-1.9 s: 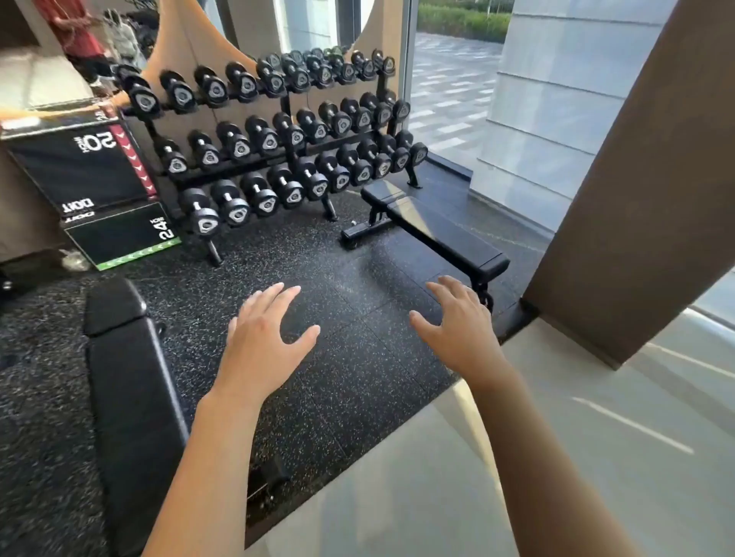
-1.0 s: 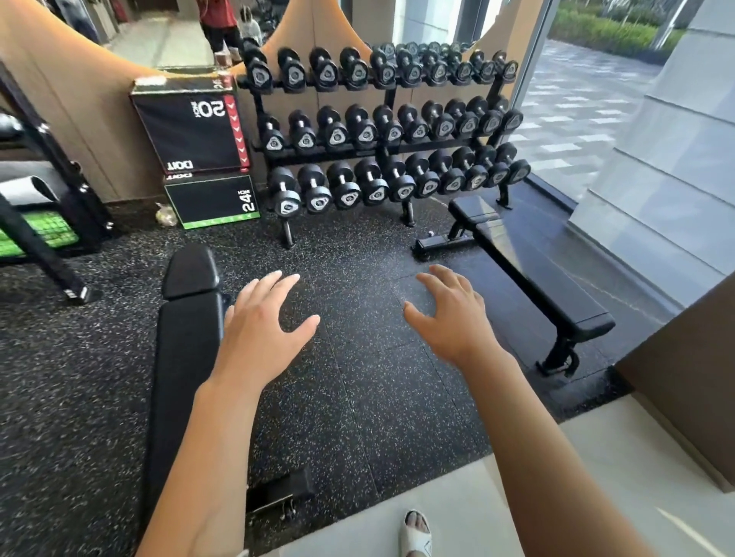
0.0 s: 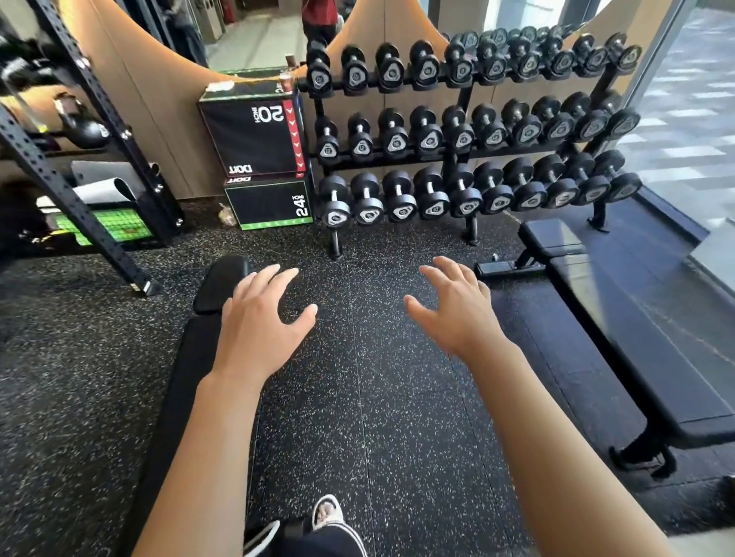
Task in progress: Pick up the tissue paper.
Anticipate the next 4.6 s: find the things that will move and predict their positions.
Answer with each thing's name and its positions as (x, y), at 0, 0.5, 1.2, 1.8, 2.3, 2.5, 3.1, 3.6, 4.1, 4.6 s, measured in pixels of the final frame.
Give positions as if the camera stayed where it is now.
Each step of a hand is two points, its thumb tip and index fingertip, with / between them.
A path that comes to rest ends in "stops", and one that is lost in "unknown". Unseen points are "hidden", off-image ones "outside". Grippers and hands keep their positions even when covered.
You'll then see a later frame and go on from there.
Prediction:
left hand: (311, 303)/(294, 268) (274, 218)/(266, 193) (263, 164)/(253, 147) (296, 133)/(280, 119) (294, 123)/(282, 112) (279, 113)/(268, 101) (235, 94)/(225, 83) (243, 81)/(232, 73) (246, 68)/(236, 62) (222, 62)/(214, 55)
right hand: (407, 295)/(424, 264) (343, 214)/(362, 195) (318, 168)/(330, 154) (333, 139)/(341, 122) (323, 127)/(331, 114) (308, 118)/(315, 107) (263, 101)/(270, 91) (266, 84)/(269, 77) (267, 74)/(268, 68) (242, 68)/(244, 63)

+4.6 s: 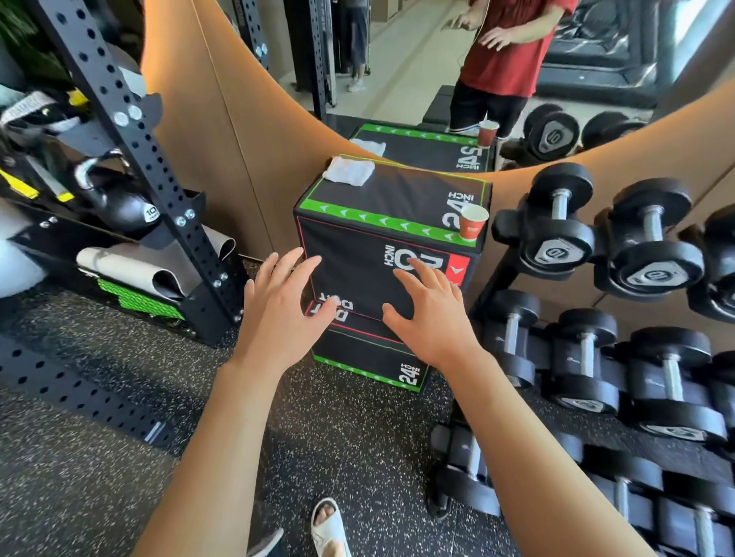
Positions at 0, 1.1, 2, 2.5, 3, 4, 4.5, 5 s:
white tissue paper: (349, 171) (349, 171) (349, 171) (347, 168) (354, 175) (375, 198) (377, 203) (376, 206)
left hand: (331, 294)/(316, 256) (311, 172)/(302, 152) (345, 161)/(342, 148) (336, 173)/(340, 166) (340, 184)/(348, 178) (357, 200)/(361, 193) stops
right hand: (387, 303)/(399, 270) (344, 178)/(353, 163) (364, 167)/(370, 162) (356, 181)/(355, 171) (363, 183)/(361, 183) (361, 204)/(374, 189) (364, 204)/(371, 193) (368, 207)/(375, 204)

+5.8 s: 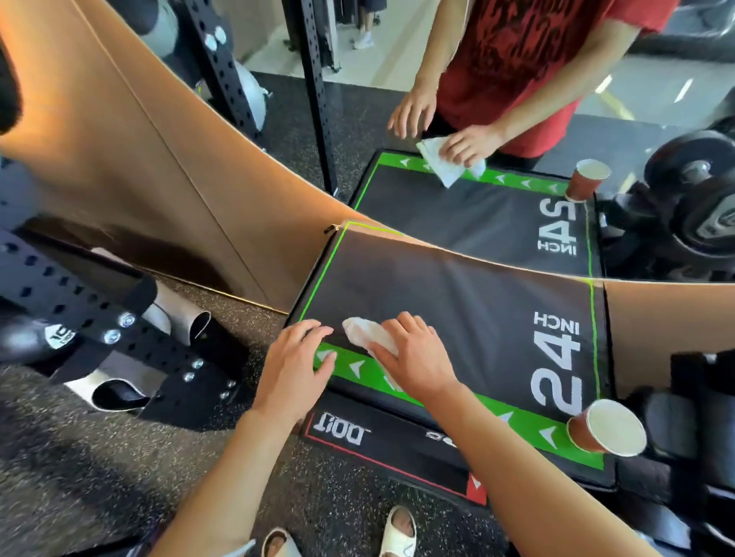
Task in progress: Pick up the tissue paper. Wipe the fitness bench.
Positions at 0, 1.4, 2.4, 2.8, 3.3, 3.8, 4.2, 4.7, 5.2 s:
white tissue paper: (370, 340) outside outside hidden hidden hidden hidden hidden hidden
left hand: (331, 353)/(328, 329) outside outside unknown
right hand: (372, 342)/(386, 334) outside outside unknown

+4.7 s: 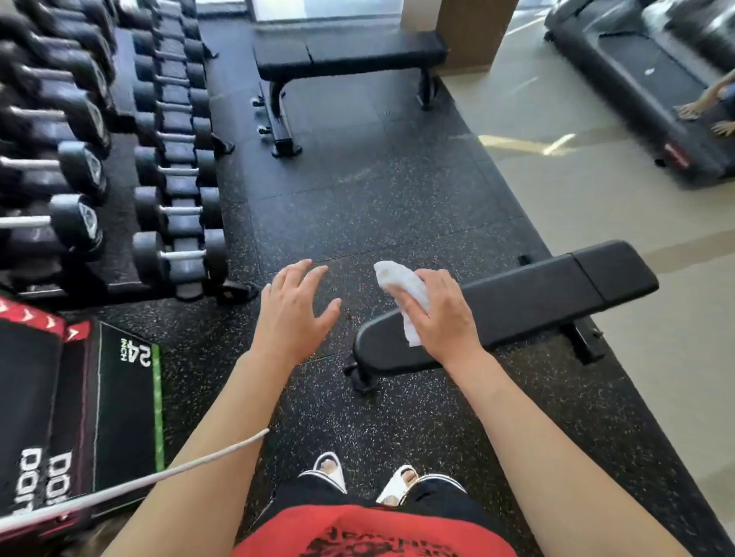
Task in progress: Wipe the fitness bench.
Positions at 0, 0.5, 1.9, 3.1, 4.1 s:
white tissue paper: (403, 289) (382, 265) (361, 319) (376, 349) (365, 340)
left hand: (336, 299)/(320, 268) (314, 287)/(294, 259) (368, 360)/(357, 343) (366, 367)/(358, 354) (375, 370)/(354, 352)
right hand: (395, 291)/(413, 284) (376, 264)/(391, 245) (364, 322)/(361, 309) (382, 350)/(375, 342) (369, 344)/(364, 337)

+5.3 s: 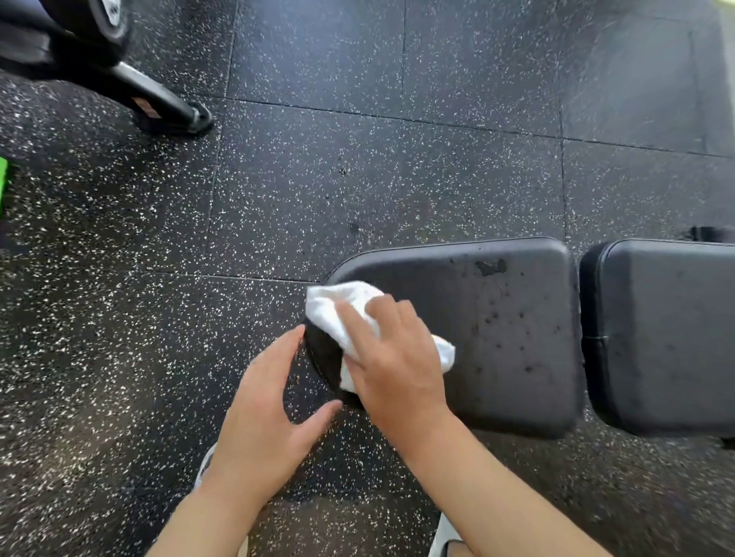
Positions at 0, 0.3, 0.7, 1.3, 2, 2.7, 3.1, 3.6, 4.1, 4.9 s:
white tissue paper: (350, 319) (389, 338) (415, 316) (420, 352) (432, 406) (474, 354) (437, 271) (475, 229) (508, 241) (436, 265)
left hand: (336, 408)/(306, 327) (320, 371)/(317, 310) (360, 314)/(350, 283) (359, 313)/(349, 272) (362, 315)/(351, 283) (382, 308)/(372, 269) (380, 309)/(370, 268) stops
right hand: (360, 340)/(350, 306) (391, 348)/(397, 322) (413, 296)/(432, 316) (413, 343)/(431, 362) (420, 403)/(438, 419) (469, 347)/(481, 364) (432, 263)/(444, 276) (471, 211)/(488, 224) (503, 223)/(516, 242) (439, 264)/(451, 270)

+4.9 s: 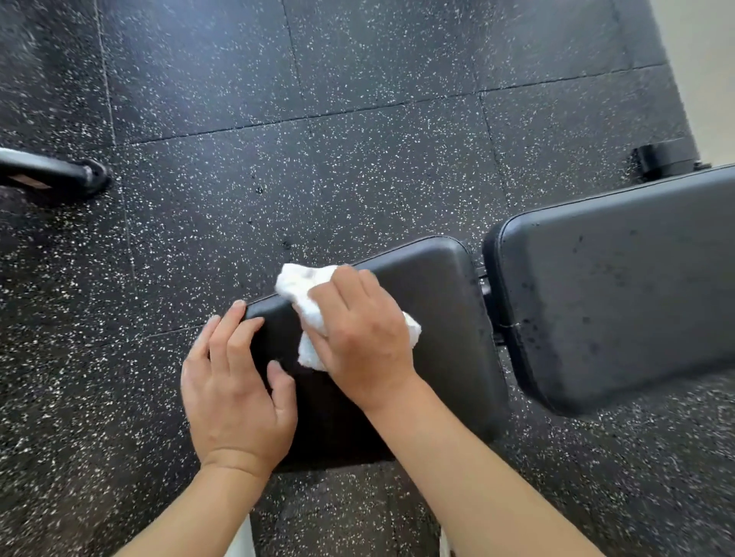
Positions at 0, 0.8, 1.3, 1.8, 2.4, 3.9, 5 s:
white tissue paper: (315, 303) (442, 269) (442, 233) (466, 314) (461, 299) (256, 321) (388, 250)
left hand: (268, 364)/(248, 322) (269, 363)/(250, 318) (271, 364)/(251, 319) (269, 362)/(248, 318) (268, 362)/(248, 318) (251, 373)/(237, 332) (332, 356)/(295, 326)
right hand: (318, 301)/(331, 304) (442, 250)/(463, 261) (443, 209)/(462, 225) (472, 297)/(486, 313) (471, 278)/(482, 297) (258, 324)/(273, 322) (357, 233)/(377, 247)

